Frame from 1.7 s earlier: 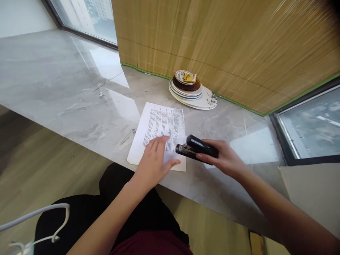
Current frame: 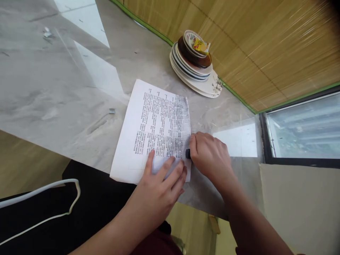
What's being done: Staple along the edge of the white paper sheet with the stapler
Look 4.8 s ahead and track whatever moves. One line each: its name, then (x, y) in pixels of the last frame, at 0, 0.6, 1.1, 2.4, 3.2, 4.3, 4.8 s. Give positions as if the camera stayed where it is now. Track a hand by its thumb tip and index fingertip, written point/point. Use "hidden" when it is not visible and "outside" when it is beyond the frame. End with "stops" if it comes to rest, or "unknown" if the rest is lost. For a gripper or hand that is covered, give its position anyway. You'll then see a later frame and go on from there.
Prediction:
black stapler: (189, 154) (204, 151) (204, 152) (213, 202) (202, 189) (214, 198) (211, 203)
left hand: (182, 187)/(187, 170) (178, 188)/(187, 172) (181, 184)/(188, 168) (209, 205)/(211, 191) (188, 196)/(184, 170) (200, 206)/(197, 175) (200, 214)/(202, 182)
right hand: (195, 138)/(197, 151) (206, 156)/(198, 152) (194, 154)/(196, 152) (228, 195)/(202, 181) (218, 199)/(206, 185) (226, 175)/(209, 193) (226, 184)/(212, 192)

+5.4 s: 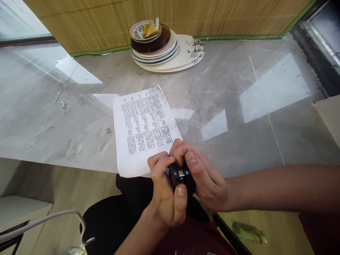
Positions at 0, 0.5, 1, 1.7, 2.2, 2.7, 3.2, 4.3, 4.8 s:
black stapler: (182, 176) (180, 176) (179, 176) (178, 179) (177, 184) (176, 180) (179, 182) (149, 207) (147, 233)
left hand: (185, 187)/(174, 158) (183, 187)/(172, 160) (182, 187)/(172, 160) (188, 186)/(173, 162) (187, 188)/(169, 167) (188, 184)/(170, 158) (190, 185)/(178, 173) outside/(115, 213) (122, 233)/(132, 215)
right hand: (187, 155)/(184, 172) (189, 159)/(186, 178) (186, 157)/(187, 177) (183, 157)/(187, 177) (180, 165)/(188, 186) (184, 163)/(187, 183) (183, 168)/(179, 164) (165, 215)/(140, 175) (168, 240)/(128, 208)

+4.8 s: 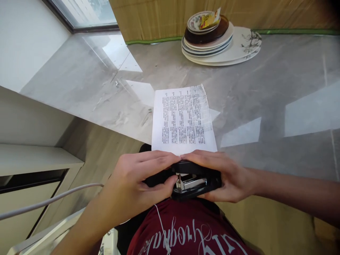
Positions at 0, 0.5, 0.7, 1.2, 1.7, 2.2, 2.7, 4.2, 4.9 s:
black stapler: (195, 181) (195, 197) (194, 199) (196, 203) (193, 206) (192, 209) (193, 214) (195, 225) (196, 221)
left hand: (174, 176)/(192, 162) (184, 187)/(195, 177) (182, 188)/(198, 179) (182, 192)/(196, 183) (173, 192)/(192, 187) (178, 191)/(191, 190) (177, 197)/(190, 198) (180, 208)/(192, 200) (183, 202)/(192, 199)
right hand: (201, 198)/(185, 158) (194, 202)/(184, 183) (196, 206)/(185, 184) (197, 216)/(188, 194) (198, 218)/(193, 201) (199, 221)/(193, 203) (201, 225)/(197, 206) (204, 235)/(196, 209) (204, 230)/(197, 208)

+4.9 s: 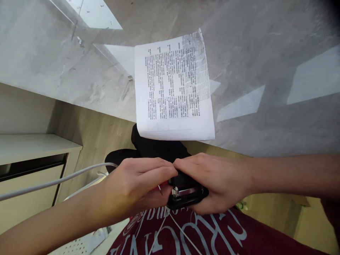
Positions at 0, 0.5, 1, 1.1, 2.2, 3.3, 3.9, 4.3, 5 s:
black stapler: (186, 191) (187, 192) (187, 197) (186, 193) hidden (229, 99) stops
left hand: (170, 183)/(178, 180) (166, 183)/(179, 180) (166, 183)/(167, 174) (145, 165)/(139, 165) (109, 209)/(120, 221) (175, 152)/(178, 154) (182, 160)/(186, 157) (181, 152)/(184, 153) (180, 154)/(184, 153)
right hand: (192, 204)/(186, 185) (193, 209)/(187, 184) (196, 215)/(175, 180) (195, 208)/(173, 179) unknown

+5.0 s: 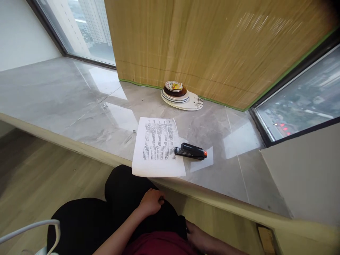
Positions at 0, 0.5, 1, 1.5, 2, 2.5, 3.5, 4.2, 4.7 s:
black stapler: (191, 152) (191, 152) (191, 152) (191, 152) (191, 152) (189, 151) (190, 176) (186, 175) (185, 176)
bunch of keys with black fob: hidden (205, 215) (178, 189) (168, 176) (163, 180) (164, 182) (179, 168) (180, 172) (179, 172)
left hand: (162, 202)/(166, 201) (169, 196)/(173, 195) (175, 190)/(176, 187) (163, 173)/(163, 179) (157, 185)/(160, 170) (166, 186)/(167, 186) (171, 176)/(176, 164) (172, 179)/(177, 167) (171, 179)/(175, 166)
right hand: (177, 234)/(170, 224) (197, 198)/(200, 209) (174, 173)/(176, 181) (176, 175)/(169, 163) (173, 178)/(176, 156) (180, 163)/(179, 145) (185, 178)/(187, 168) (184, 181)/(183, 168) (183, 182)/(181, 168)

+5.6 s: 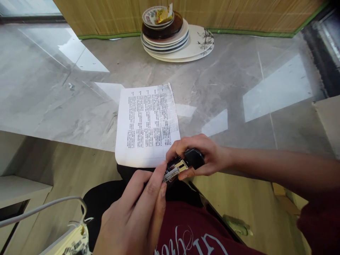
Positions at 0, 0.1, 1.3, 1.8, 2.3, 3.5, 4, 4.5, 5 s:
black stapler: (186, 163) (187, 163) (188, 165) (191, 165) (191, 160) (184, 157) stops
bunch of keys with black fob: (171, 174) (171, 174) (172, 174) (175, 171) (175, 168) (169, 160) (171, 161) (171, 158) (168, 163)
left hand: (157, 186)/(164, 165) (158, 186)/(164, 164) (156, 185)/(164, 164) (159, 184)/(169, 169) (165, 180)/(168, 166) (157, 165)/(161, 166) (159, 164)/(160, 166) (162, 164)/(162, 165) (158, 163)/(160, 168)
right hand: (182, 185)/(176, 164) (182, 185)/(176, 163) (181, 185)/(178, 167) (181, 185)/(178, 167) (180, 182)/(180, 162) (178, 189)/(169, 161) (178, 195)/(173, 168) (175, 192)/(172, 168) (174, 195)/(175, 169)

